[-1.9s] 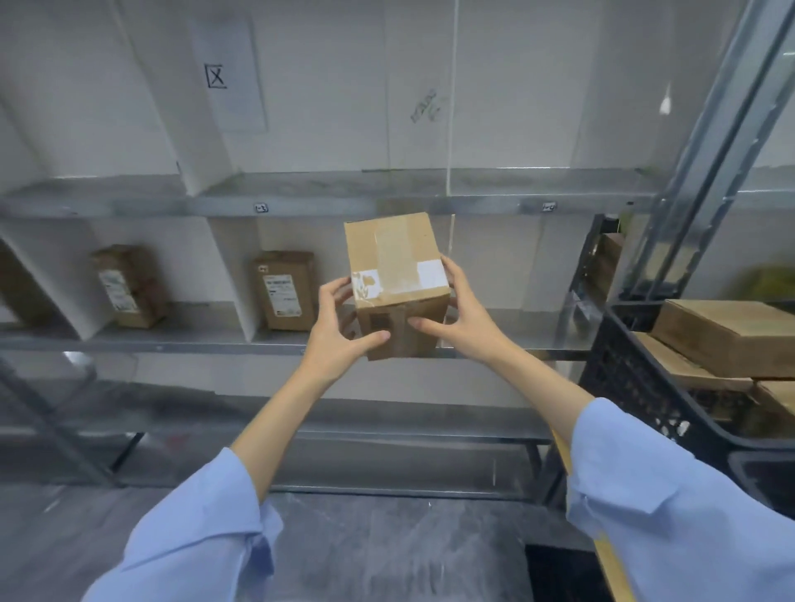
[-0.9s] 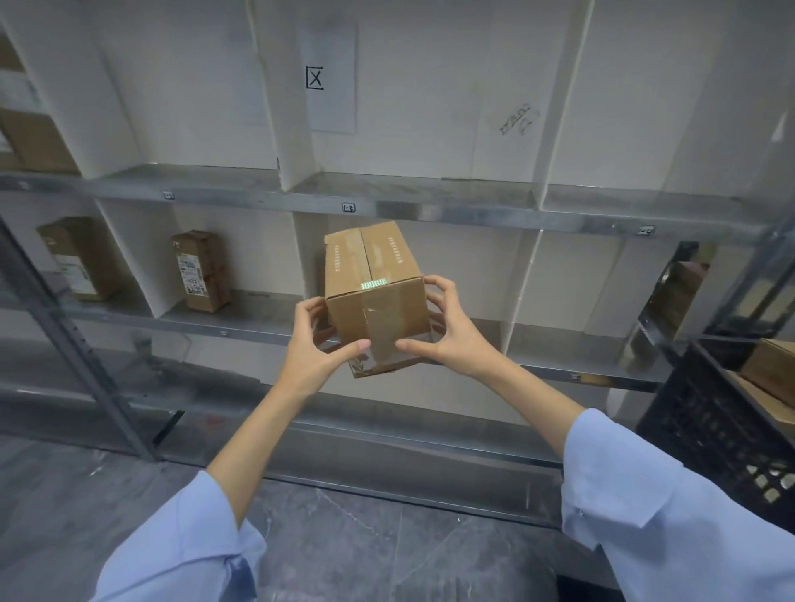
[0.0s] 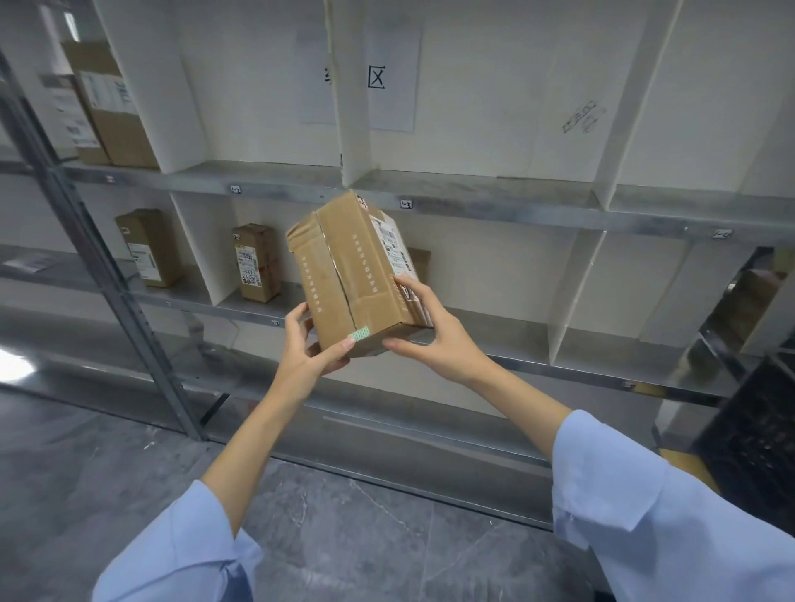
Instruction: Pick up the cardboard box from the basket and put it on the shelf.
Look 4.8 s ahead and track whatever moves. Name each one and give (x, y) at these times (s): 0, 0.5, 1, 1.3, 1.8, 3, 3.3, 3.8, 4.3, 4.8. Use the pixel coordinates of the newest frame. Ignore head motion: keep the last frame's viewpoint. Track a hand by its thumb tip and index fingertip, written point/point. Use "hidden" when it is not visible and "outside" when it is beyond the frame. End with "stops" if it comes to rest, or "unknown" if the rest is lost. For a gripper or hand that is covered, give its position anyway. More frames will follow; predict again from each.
large cardboard box with white tape and green sticker: (358, 273) (337, 271) (331, 269) (333, 272) (338, 282) (354, 247) (387, 194) (404, 108) (401, 128) (401, 130)
left hand: (356, 340)/(317, 297) (333, 336)/(288, 292) (314, 344)/(279, 294) (311, 350)/(276, 290) (328, 363)/(292, 296) (333, 323)/(305, 260) (357, 265)/(337, 204) (352, 184)/(342, 151) (349, 209)/(338, 178) (345, 218)/(332, 190)
right hand: (384, 338)/(396, 278) (365, 334)/(376, 273) (368, 342)/(396, 270) (369, 348)/(406, 264) (367, 356)/(393, 284) (366, 298)/(403, 244) (393, 247)/(433, 198) (403, 148)/(440, 116) (407, 163)/(435, 128) (410, 167)/(444, 126)

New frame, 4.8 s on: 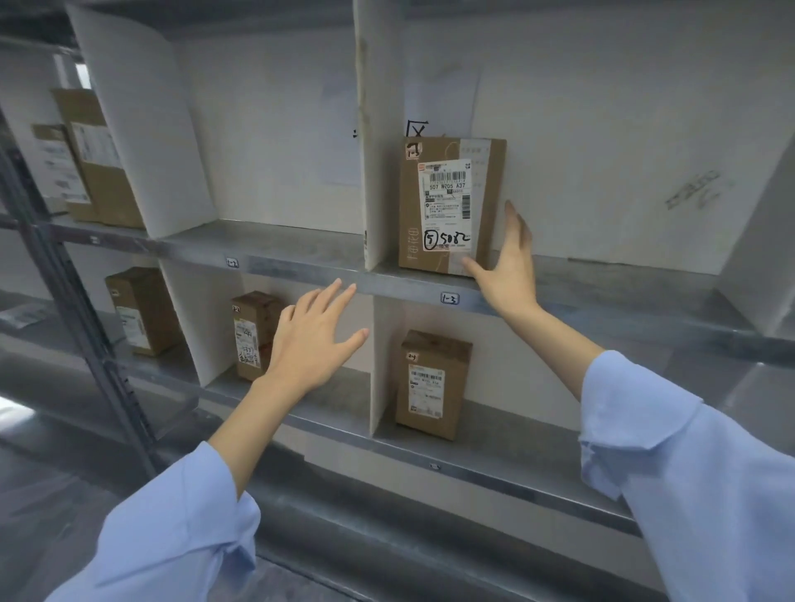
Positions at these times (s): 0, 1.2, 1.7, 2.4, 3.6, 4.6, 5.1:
left hand: (365, 327)/(350, 282) outside unknown

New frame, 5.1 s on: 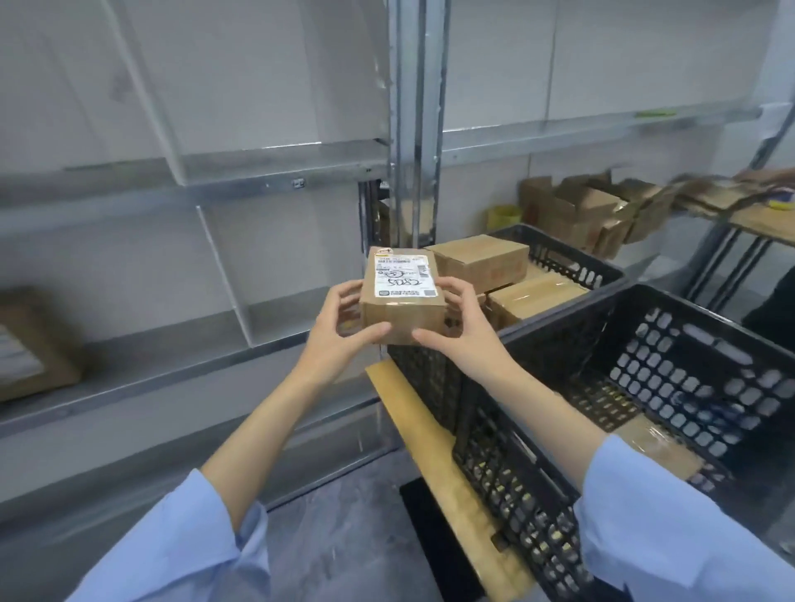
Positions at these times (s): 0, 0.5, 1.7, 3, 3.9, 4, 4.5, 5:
narrow cardboard box labeled 1-4: (402, 293) (125, 318) outside (206, 104) (200, 110) (200, 110) (200, 110) hidden
left hand: (392, 324)/(367, 284) (148, 390)/(82, 330) outside (159, 187)/(140, 160) (173, 194)/(159, 166) (183, 198)/(173, 169) (265, 252)/(276, 216) (459, 310)/(472, 269)
right hand: (414, 331)/(434, 281) (159, 392)/(192, 292) outside (219, 161)/(237, 84) (237, 159)/(238, 111) (245, 163)/(247, 117) (325, 234)/(342, 192) (534, 323)/(576, 290)

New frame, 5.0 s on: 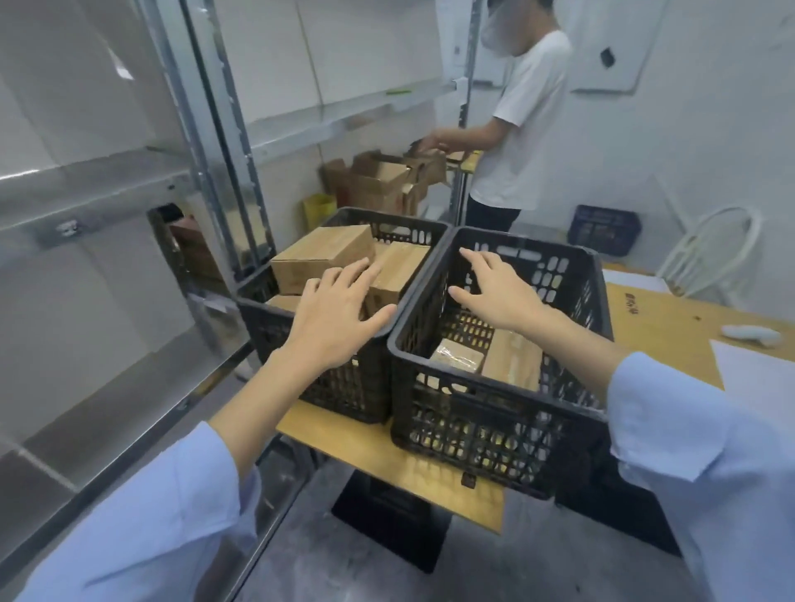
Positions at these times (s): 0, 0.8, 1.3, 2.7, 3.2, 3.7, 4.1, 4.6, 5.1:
long taped cardboard box labeled 2-4: (512, 360) (519, 349) (516, 354) (521, 328) (520, 291) (496, 217) (419, 185) (266, 234) (31, 400)
left hand: (393, 300)/(381, 257) (502, 338)/(493, 308) (514, 379)/(504, 340) (508, 359)/(495, 319) (506, 321)/(493, 280) (484, 254)/(456, 218) (407, 230)/(360, 202) (270, 273)/(197, 266) (40, 462)/outside
right hand: (450, 285)/(464, 244) (507, 357)/(531, 320) (505, 382)/(538, 349) (513, 360)/(547, 336) (514, 331)/(541, 304) (494, 261)/(517, 214) (425, 217)/(437, 183) (287, 267)/(287, 221) (107, 405)/(80, 321)

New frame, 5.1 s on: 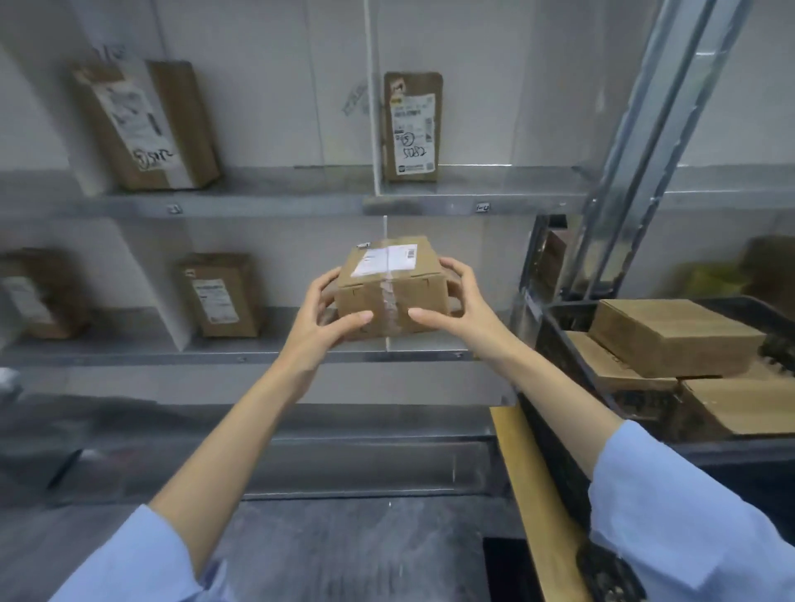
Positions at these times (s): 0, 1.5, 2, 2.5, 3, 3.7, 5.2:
long taped cardboard box labeled 2-4: (391, 285) (252, 282) (350, 282) (405, 282) (442, 309) (450, 304) (415, 301)
left hand: (372, 314)/(348, 270) (162, 396)/(126, 310) (281, 381)/(258, 296) (364, 350)/(347, 280) (405, 345)/(397, 297) (375, 327)/(371, 306) (427, 319)/(424, 299)
right hand: (411, 312)/(436, 261) (202, 391)/(246, 288) (311, 382)/(360, 286) (397, 330)/(435, 278) (435, 344)/(464, 305) (436, 324)/(467, 295) (453, 312)/(472, 294)

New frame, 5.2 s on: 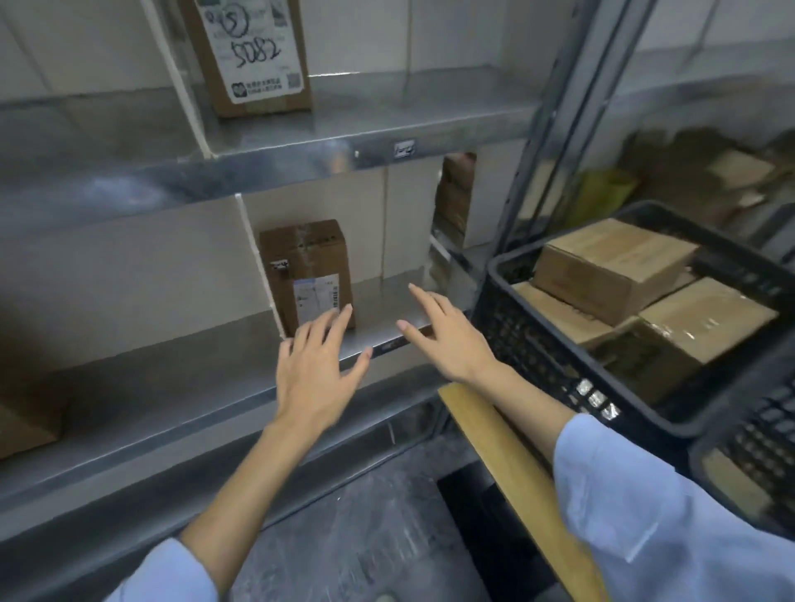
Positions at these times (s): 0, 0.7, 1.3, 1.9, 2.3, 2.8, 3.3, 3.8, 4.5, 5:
small cardboard box with Chinese print: (738, 484) (738, 484) (738, 484) (753, 503) (745, 508) (738, 514) outside outside outside (718, 438)
left hand: (367, 345)/(347, 307) outside outside (739, 520)/(732, 456) (729, 527)/(719, 467) (720, 547)/(706, 477) (769, 539)/(773, 471) outside outside (705, 495)/(639, 416)
right hand: (399, 319)/(411, 281) outside outside (749, 530)/outside (738, 560)/outside (740, 585)/(780, 543) (794, 571)/outside outside outside outside

